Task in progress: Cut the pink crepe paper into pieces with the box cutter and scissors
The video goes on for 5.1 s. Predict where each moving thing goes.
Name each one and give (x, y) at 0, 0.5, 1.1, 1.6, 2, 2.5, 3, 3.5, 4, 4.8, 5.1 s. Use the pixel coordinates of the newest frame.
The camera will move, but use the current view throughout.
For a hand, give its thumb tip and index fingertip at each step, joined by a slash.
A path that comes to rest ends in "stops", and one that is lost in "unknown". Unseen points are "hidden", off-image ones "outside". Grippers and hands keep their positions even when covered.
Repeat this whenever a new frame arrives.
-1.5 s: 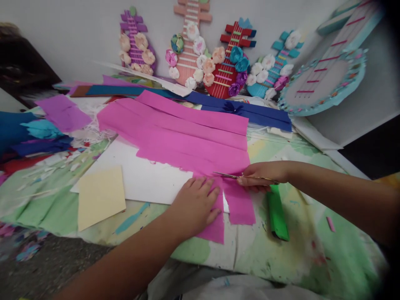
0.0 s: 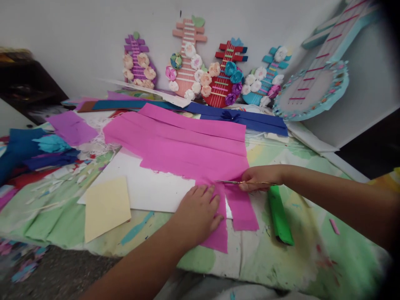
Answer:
gold-handled scissors: (242, 182) (242, 183) (242, 184) (246, 183) (243, 182) (239, 187) (234, 189) (228, 189) (226, 183) (227, 186) (228, 186)
left hand: (222, 216)/(220, 195) (222, 216)/(219, 197) (222, 216)/(219, 197) (222, 216)/(219, 198) (222, 218)/(219, 199) (221, 217)/(219, 201) (220, 219)/(217, 205) (220, 218)/(215, 206) (219, 222)/(215, 209) (209, 209)/(203, 200) (210, 211)/(205, 202)
right hand: (239, 189)/(255, 192) (238, 190)/(255, 192) (241, 192)/(255, 193) (243, 190)/(259, 195) (241, 189)/(257, 195) (231, 197)/(254, 201) (225, 197)/(252, 203) (219, 199)/(242, 202) (222, 193)/(231, 192) (223, 195)/(238, 196) (221, 195)/(240, 197)

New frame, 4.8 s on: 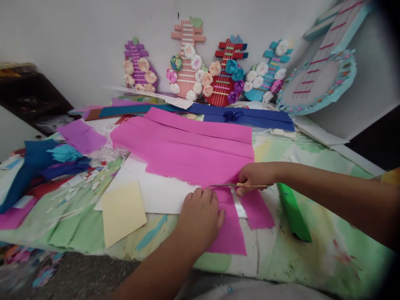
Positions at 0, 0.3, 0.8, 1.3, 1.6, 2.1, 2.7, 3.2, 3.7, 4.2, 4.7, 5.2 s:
gold-handled scissors: (239, 185) (239, 186) (239, 186) (239, 185) (236, 184) (231, 186) (229, 185) (230, 184) (279, 163) (261, 157) (298, 145) (300, 229)
small pink crepe paper piece: hidden hidden hidden hidden hidden hidden hidden hidden (227, 226) (229, 240) (241, 250) (220, 211)
left hand: (222, 209)/(215, 200) (223, 211)/(217, 202) (223, 212)/(217, 201) (222, 214)/(219, 203) (222, 215)/(219, 205) (223, 215)/(219, 203) (223, 217)/(218, 213) (223, 216)/(219, 211) (239, 283)/(229, 231) (230, 274)/(234, 264) (227, 262)/(234, 257) (216, 191)/(224, 196)
right hand: (236, 195)/(250, 194) (234, 195)/(253, 195) (236, 197)/(250, 195) (234, 195)/(252, 196) (232, 193)/(245, 196) (225, 195)/(244, 196) (225, 200)/(235, 194) (226, 195)/(238, 191) (272, 170)/(288, 175) (261, 164)/(267, 162) (296, 149)/(287, 154) (304, 253)/(299, 235)

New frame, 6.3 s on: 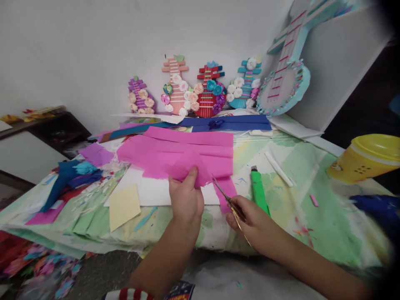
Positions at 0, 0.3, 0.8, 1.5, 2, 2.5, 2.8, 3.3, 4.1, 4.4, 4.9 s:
gold-handled scissors: (231, 205) (229, 206) (226, 202) (228, 206) (232, 205) (237, 209) (243, 211) (254, 211) (266, 212) (274, 211) (289, 214)
small pink crepe paper piece: (191, 167) (190, 171) (195, 171) (196, 172) (201, 172) (206, 173) (219, 182) (234, 181) (255, 183) (262, 181) (279, 185)
left hand: (198, 167)/(186, 162) (197, 168)/(184, 165) (204, 173)/(192, 168) (206, 174)/(195, 169) (211, 174)/(200, 168) (216, 176)/(205, 169) (234, 185)/(221, 178) (246, 184)/(232, 176) (271, 187)/(250, 175) (277, 186)/(258, 175) (294, 188)/(270, 175)
right hand: (224, 215)/(230, 215) (220, 212)/(226, 213) (218, 208)/(226, 213) (219, 214)/(230, 217) (222, 216)/(234, 220) (228, 217)/(236, 220) (233, 215)/(238, 218) (244, 213)/(244, 215) (260, 213)/(255, 213) (266, 215)/(264, 215) (286, 218)/(268, 209)

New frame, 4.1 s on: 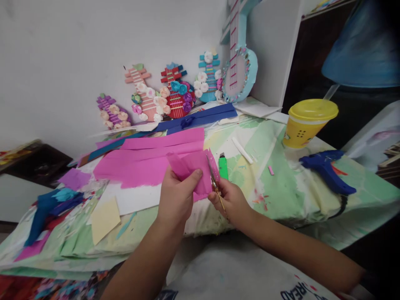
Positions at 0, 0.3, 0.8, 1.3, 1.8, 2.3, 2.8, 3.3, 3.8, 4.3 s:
gold-handled scissors: (216, 190) (222, 188) (232, 187) (229, 189) (288, 201) (290, 187) (243, 197) (223, 152) (222, 152) (226, 146)
small pink crepe paper piece: (193, 168) (199, 165) (211, 165) (207, 170) (220, 163) (231, 173) (191, 163) (193, 162) (195, 165) (197, 160)
thin pink crepe paper strip: hidden hidden hidden hidden (260, 163) (245, 188) (229, 185) (215, 182) (202, 179) (210, 181)
left hand: (202, 168)/(191, 163) (209, 166)/(198, 160) (218, 165)/(207, 158) (213, 169)/(203, 164) (228, 162)/(217, 157) (235, 175)/(235, 174) (197, 161)/(194, 162) (201, 159)/(200, 164) (203, 162)/(202, 169) (209, 160)/(201, 168)
right hand: (206, 193)/(211, 194) (211, 193)/(218, 194) (223, 191)/(221, 188) (214, 195)/(223, 194) (282, 217)/(267, 196) (253, 193)/(266, 185) (224, 201)/(230, 200) (203, 164)/(212, 158) (204, 164)/(212, 160) (207, 165)/(216, 158)

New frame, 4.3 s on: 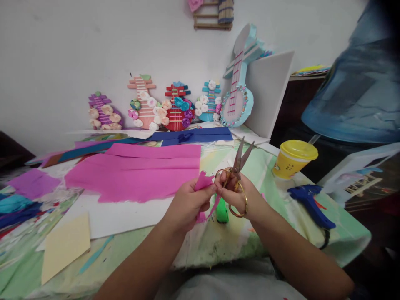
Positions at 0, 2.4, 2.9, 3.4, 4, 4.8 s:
gold-handled scissors: (234, 173) hidden (293, 222) (252, 204) (220, 191) (225, 164)
small pink crepe paper piece: (202, 182) (140, 217) (226, 145) (227, 160) stops
thin pink crepe paper strip: (214, 207) hidden (271, 189) stops
left hand: (218, 185)/(207, 192) (143, 211)/(137, 212) (221, 151)/(226, 144) (189, 172)/(189, 161) (175, 172)/(167, 163) (200, 233)/(195, 206)

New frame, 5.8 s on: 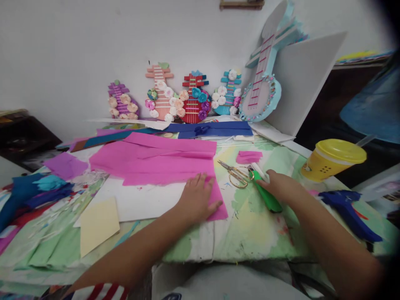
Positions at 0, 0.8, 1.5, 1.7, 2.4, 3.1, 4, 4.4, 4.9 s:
green box cutter: (266, 192) (290, 181) (222, 149) (207, 148) (212, 142) (219, 154) (221, 154) (219, 153) (223, 154)
left hand: (221, 203)/(214, 181) (224, 231)/(226, 200) (216, 218)/(212, 219) (216, 218)/(213, 218) (215, 216)/(212, 213) (208, 208)/(212, 203) (200, 201)/(200, 202) (199, 197)/(205, 191) (207, 212)/(210, 209)
right hand: (257, 181)/(264, 174) (282, 167)/(272, 157) (214, 144)/(213, 150) (201, 146)/(200, 151) (205, 145)/(204, 146) (208, 157)/(212, 159) (208, 158)/(211, 159) (209, 157)/(212, 159) (209, 163)/(213, 161)

